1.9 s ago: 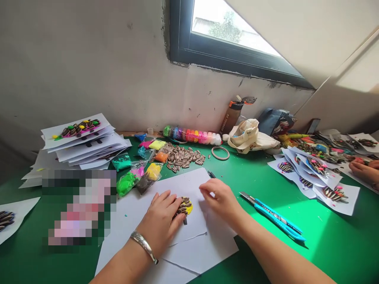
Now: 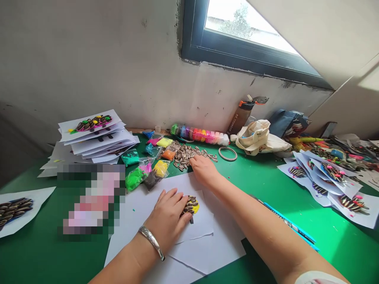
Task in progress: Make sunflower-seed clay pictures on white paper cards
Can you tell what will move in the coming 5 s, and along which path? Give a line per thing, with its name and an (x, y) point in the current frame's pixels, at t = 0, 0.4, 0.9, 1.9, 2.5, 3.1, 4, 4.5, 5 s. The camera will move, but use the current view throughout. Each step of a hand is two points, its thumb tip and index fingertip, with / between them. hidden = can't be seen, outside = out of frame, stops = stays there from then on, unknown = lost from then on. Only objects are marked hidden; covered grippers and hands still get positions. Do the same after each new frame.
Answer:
striped sunflower seed: hidden (201, 197) (199, 205) (195, 206) (197, 205) (196, 205) hidden hidden hidden
left hand: (187, 213)/(191, 201) (188, 213)/(192, 201) (188, 213)/(192, 201) (188, 211)/(191, 199) (188, 212)/(190, 199) (188, 212)/(190, 199) (188, 212)/(189, 196) (174, 191)/(180, 184) (183, 202)/(186, 193)
right hand: (196, 165)/(192, 167) (205, 195)/(203, 198) (205, 207)/(198, 208) (201, 207)/(197, 211) (204, 205)/(201, 211) (205, 205)/(202, 211) (202, 164)/(201, 168) (192, 166)/(193, 160) (209, 211)/(204, 214)

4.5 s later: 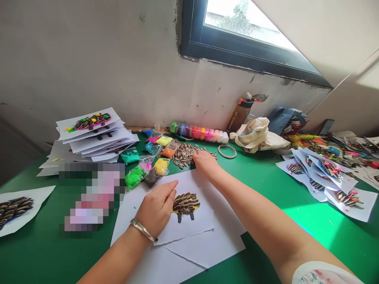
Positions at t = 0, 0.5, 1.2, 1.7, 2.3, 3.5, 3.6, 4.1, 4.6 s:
left hand: (174, 189)/(180, 182) (183, 200)/(186, 190) (187, 208)/(191, 196) (187, 208)/(191, 196) (187, 208)/(191, 196) (171, 197)/(178, 192) (172, 197)/(178, 192) (175, 201)/(181, 199) (172, 199)/(178, 204)
right hand: (192, 164)/(193, 158) (208, 207)/(204, 211) (207, 211)/(200, 215) (202, 211)/(197, 214) (204, 207)/(200, 212) (203, 208)/(193, 208) (202, 210)/(191, 208) (193, 220)/(182, 206) (191, 222)/(179, 208)

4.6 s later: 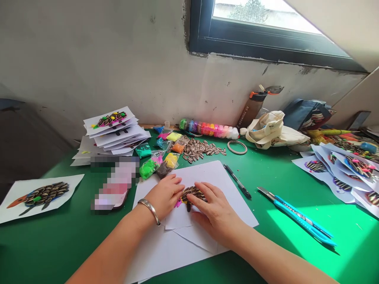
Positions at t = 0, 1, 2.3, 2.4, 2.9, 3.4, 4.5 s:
left hand: (181, 190)/(187, 194) (175, 194)/(179, 186) (177, 197)/(182, 197) (176, 196)/(181, 198) (178, 196)/(180, 201) (178, 196)/(180, 201) (182, 196)/(180, 201)
right hand: (199, 211)/(188, 198) (203, 201)/(197, 188) (209, 194)/(205, 186) (209, 194)/(205, 186) (209, 194)/(205, 187) stops

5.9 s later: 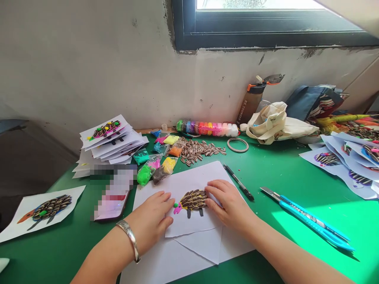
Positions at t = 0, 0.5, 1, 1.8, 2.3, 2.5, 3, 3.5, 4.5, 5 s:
small plastic bag of green clay: (144, 175) (144, 175) (144, 175) (144, 175) (144, 175) (144, 175) (145, 176) (153, 174) (192, 205) (186, 206)
left hand: (169, 216)/(177, 203) (175, 225)/(179, 202) (174, 221)/(176, 199) (174, 226)/(176, 191) (177, 234)/(178, 193) (178, 219)/(178, 195) (146, 178)/(145, 168) (150, 179)/(154, 168) (197, 203)/(198, 204) (192, 201)/(190, 205)
right hand: (208, 200)/(203, 193) (208, 198)/(203, 192) (215, 191)/(209, 187) (218, 188)/(211, 186) (212, 190)/(206, 186) (212, 191)/(207, 187) (212, 193)/(206, 189) (212, 194)/(207, 191) (207, 200)/(208, 205) (197, 198)/(202, 208)

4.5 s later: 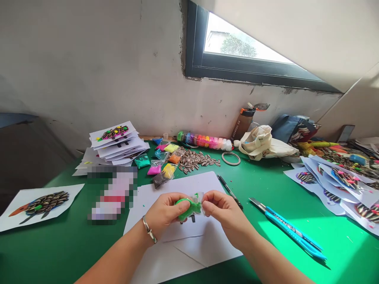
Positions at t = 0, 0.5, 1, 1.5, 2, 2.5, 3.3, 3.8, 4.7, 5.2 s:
small plastic bag of green clay: (189, 207) (184, 207) (185, 211) (186, 212) (185, 218) (185, 219) (193, 208) (194, 213) (195, 206) (197, 206)
left hand: (194, 203)/(194, 207) (191, 201)/(187, 206) (191, 201)/(188, 208) (191, 204)/(189, 210) (192, 213)/(189, 214) (190, 211)/(192, 215) (197, 211)/(192, 190) (204, 229)/(196, 190) (202, 224)/(204, 224) (193, 214)/(199, 221)
right hand: (203, 201)/(203, 207) (194, 199)/(198, 209) (202, 200)/(206, 213) (200, 205)/(202, 218) (197, 214)/(202, 223) (200, 214)/(200, 225) (202, 201)/(207, 215) (200, 200)/(206, 219) (196, 212)/(201, 225) (197, 210)/(202, 223)

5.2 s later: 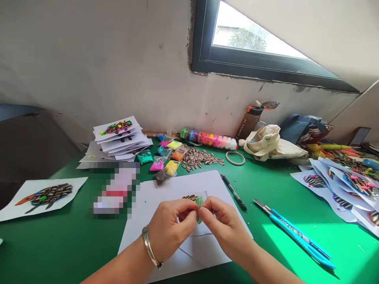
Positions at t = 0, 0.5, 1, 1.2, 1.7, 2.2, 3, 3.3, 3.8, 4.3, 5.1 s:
small plastic bag of green clay: (200, 205) (192, 199) (195, 207) (194, 207) (192, 207) (189, 212) (184, 221) (185, 223) (185, 221) (184, 217) (185, 216)
left hand: (195, 213)/(201, 220) (196, 212)/(199, 213) (194, 214)/(200, 191) (193, 212)/(198, 191) (191, 211)/(197, 194) (197, 225)/(205, 217) (204, 214)/(205, 206) (205, 215)/(203, 208) (204, 215)/(202, 210) (200, 211)/(199, 206) (199, 210)/(199, 208)
right hand: (199, 209)/(205, 222) (202, 205)/(198, 213) (207, 201)/(209, 203) (205, 203)/(197, 200) (200, 220)/(191, 210) (199, 224)/(198, 222) (197, 226)/(194, 215) (197, 223)/(198, 221) (201, 223)/(201, 223) (198, 220)/(194, 210) (197, 218)/(199, 209)

